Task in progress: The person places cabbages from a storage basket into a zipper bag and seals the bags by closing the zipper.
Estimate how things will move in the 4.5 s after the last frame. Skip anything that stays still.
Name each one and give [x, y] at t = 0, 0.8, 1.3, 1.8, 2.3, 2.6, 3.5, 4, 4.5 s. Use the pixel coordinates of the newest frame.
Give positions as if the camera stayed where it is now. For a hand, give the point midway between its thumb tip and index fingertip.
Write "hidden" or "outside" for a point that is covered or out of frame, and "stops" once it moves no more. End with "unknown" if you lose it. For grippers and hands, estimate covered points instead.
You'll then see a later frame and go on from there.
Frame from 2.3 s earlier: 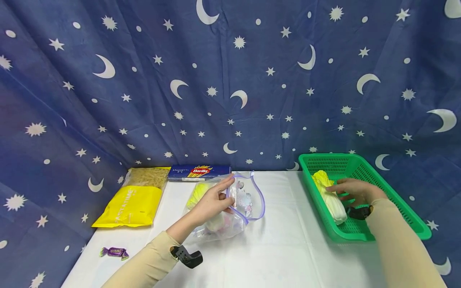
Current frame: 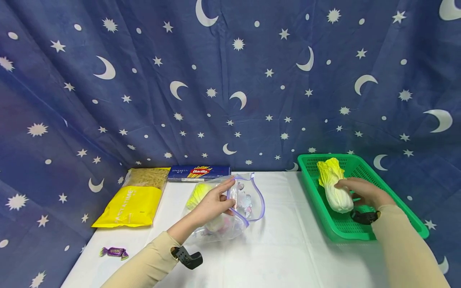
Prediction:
napa cabbage: [335, 186] [330, 165] [315, 164] [293, 173] [276, 185] [272, 192] [265, 204] stops
right hand: [338, 183] [335, 162] [319, 161] [297, 169] [282, 182] [277, 191] [267, 201] [263, 199] [261, 197]

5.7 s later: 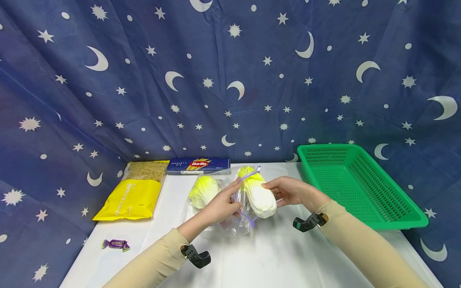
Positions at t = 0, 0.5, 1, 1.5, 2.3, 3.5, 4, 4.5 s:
napa cabbage: [257, 193] [255, 190] [255, 192] [254, 191] [253, 191] [247, 185] [239, 175] [233, 171]
clear zipper bag with purple seal: [226, 202] [228, 201] [231, 199] [233, 198] [234, 199] [232, 198] [228, 192] [227, 187]
left hand: [241, 192] [242, 193] [242, 192] [246, 191] [246, 189] [236, 181] [226, 169] [220, 161]
right hand: [260, 189] [259, 187] [257, 190] [257, 190] [256, 193] [260, 194] [257, 178] [253, 168]

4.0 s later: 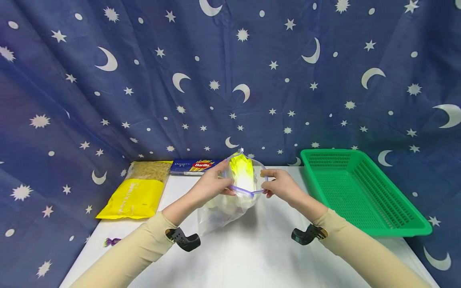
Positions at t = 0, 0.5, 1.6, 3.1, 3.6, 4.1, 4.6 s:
clear zipper bag with purple seal: [232, 194] [231, 188] [238, 180] [246, 184] stops
napa cabbage: [222, 203] [220, 201] [231, 195] [240, 196] stops
left hand: [231, 171] [225, 162] [225, 148] [218, 145] [222, 136] [224, 142] [223, 142]
right hand: [260, 181] [258, 170] [258, 151] [258, 157] [257, 163] [263, 164] [272, 192]

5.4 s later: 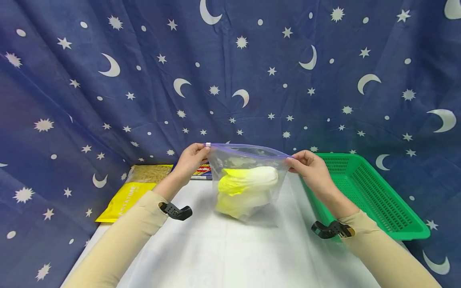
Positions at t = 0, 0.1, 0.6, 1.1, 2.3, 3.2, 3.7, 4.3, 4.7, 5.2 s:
napa cabbage: [249, 178] [250, 178] [254, 174] [256, 179] [260, 184] [250, 189] [246, 191] stops
clear zipper bag with purple seal: [248, 182] [250, 182] [252, 180] [254, 184] [256, 190] [248, 193] [246, 194] stops
napa cabbage: [242, 202] [244, 202] [249, 199] [251, 204] [251, 207] [243, 214] [242, 216] stops
left hand: [209, 149] [209, 150] [209, 153] [212, 157] [217, 163] [225, 165] [227, 165] [228, 164] stops
right hand: [287, 161] [289, 157] [293, 150] [293, 153] [296, 158] [240, 152] [230, 163] [233, 164] [241, 164] [239, 162]

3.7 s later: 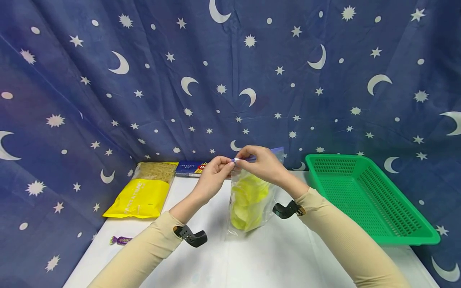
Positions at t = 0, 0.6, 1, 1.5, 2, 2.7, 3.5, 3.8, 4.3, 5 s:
left hand: [233, 164] [235, 163] [233, 163] [236, 161] [236, 157] [232, 158] [224, 156] [221, 156] [217, 156] [211, 156]
right hand: [236, 162] [239, 163] [247, 163] [245, 162] [244, 160] [248, 163] [259, 165] [263, 166] [268, 167] [278, 168]

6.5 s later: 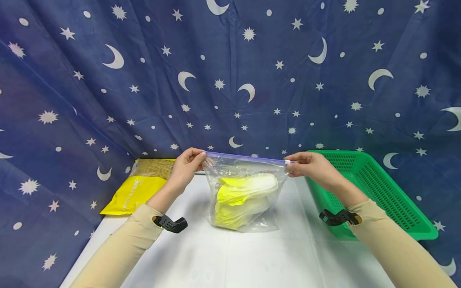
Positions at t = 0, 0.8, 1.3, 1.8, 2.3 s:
napa cabbage: [248, 188] [250, 183] [263, 168] [267, 159] hidden
clear zipper bag with purple seal: [246, 192] [248, 187] [261, 171] [264, 165] hidden
napa cabbage: [240, 213] [243, 208] [256, 190] [260, 176] hidden
left hand: [205, 154] [209, 152] [221, 143] [224, 145] unknown
right hand: [286, 165] [289, 161] [298, 142] [303, 145] unknown

